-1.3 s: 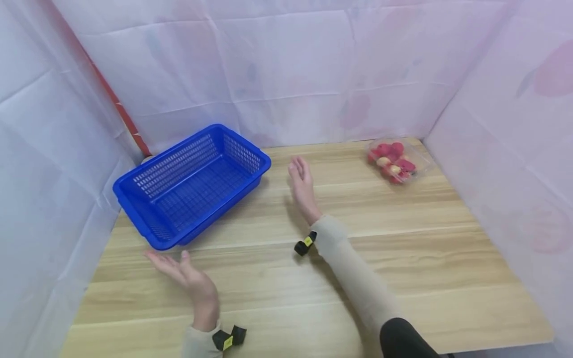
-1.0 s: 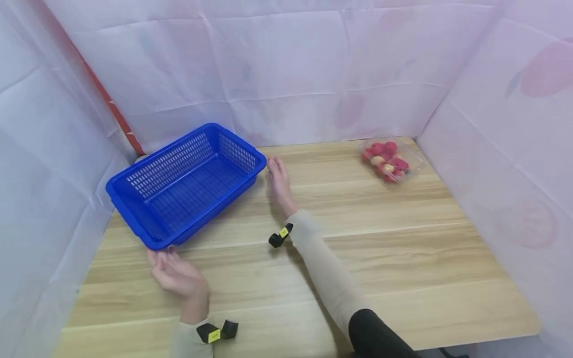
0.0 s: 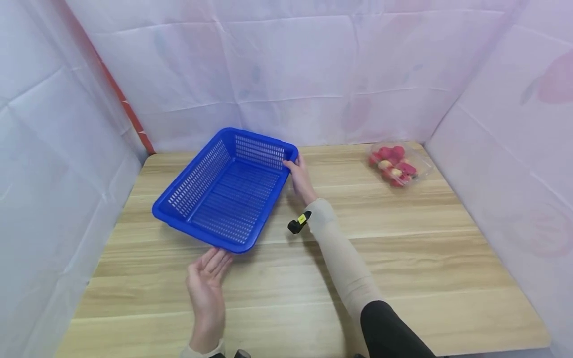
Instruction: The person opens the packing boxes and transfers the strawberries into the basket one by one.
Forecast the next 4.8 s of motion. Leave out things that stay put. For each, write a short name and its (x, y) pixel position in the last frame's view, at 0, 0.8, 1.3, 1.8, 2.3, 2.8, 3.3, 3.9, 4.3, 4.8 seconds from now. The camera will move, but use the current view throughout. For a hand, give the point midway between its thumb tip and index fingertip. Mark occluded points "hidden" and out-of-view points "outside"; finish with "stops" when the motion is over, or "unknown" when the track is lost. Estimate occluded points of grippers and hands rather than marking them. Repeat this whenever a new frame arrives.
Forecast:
blue plastic basket: (228, 190) (246, 203) (243, 209) stops
clear plastic clamshell fruit box: (399, 164) (399, 164) (399, 164) (399, 164) (399, 163) (383, 167) (362, 179) (361, 190) stops
round red strawberry: hidden hidden hidden hidden hidden hidden (354, 168) (348, 180) stops
round red strawberry: hidden hidden hidden hidden hidden hidden (343, 181) (343, 199) stops
left hand: (211, 254) (268, 257) (274, 263) (276, 270) (274, 270) (271, 271) (268, 267) (266, 263) (294, 286) (368, 264)
right hand: (296, 152) (295, 153) (306, 153) (381, 162) (391, 163) (383, 176) (371, 195) (377, 210) (379, 210) (358, 202)

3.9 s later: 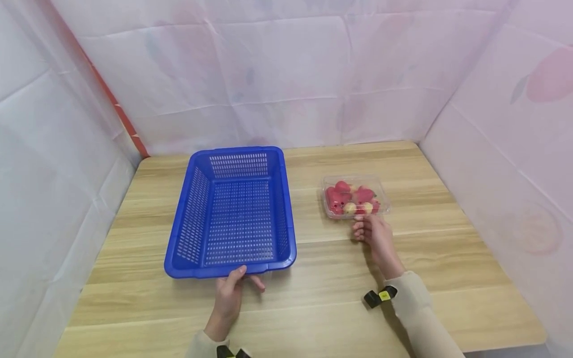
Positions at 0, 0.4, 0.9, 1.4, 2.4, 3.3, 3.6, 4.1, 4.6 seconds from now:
left hand: (254, 268) (280, 293) (357, 274) (341, 225) (342, 216) (342, 217) stops
right hand: (371, 218) (372, 218) (351, 210) (341, 218) (343, 217) (343, 218) (344, 219) (351, 203) (343, 154)

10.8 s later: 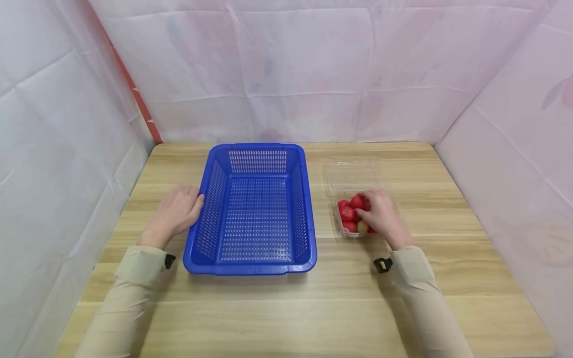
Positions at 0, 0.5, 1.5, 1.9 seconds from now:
round red strawberry: (358, 202) (359, 197) (316, 166) (290, 156)
right hand: (369, 203) (370, 198) (328, 167) (300, 159)

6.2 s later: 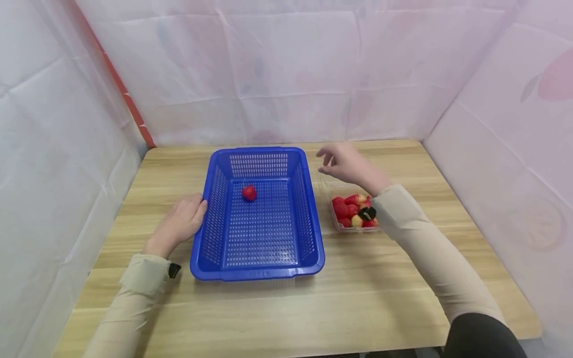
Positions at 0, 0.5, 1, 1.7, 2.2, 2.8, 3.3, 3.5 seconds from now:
round red strawberry: (341, 211) (341, 211) (342, 210) (344, 207) (342, 194) (317, 173) (290, 168) (282, 168)
right hand: (328, 164) (355, 201) (351, 212) (352, 207) (349, 195) (322, 174) (295, 171) (287, 170)

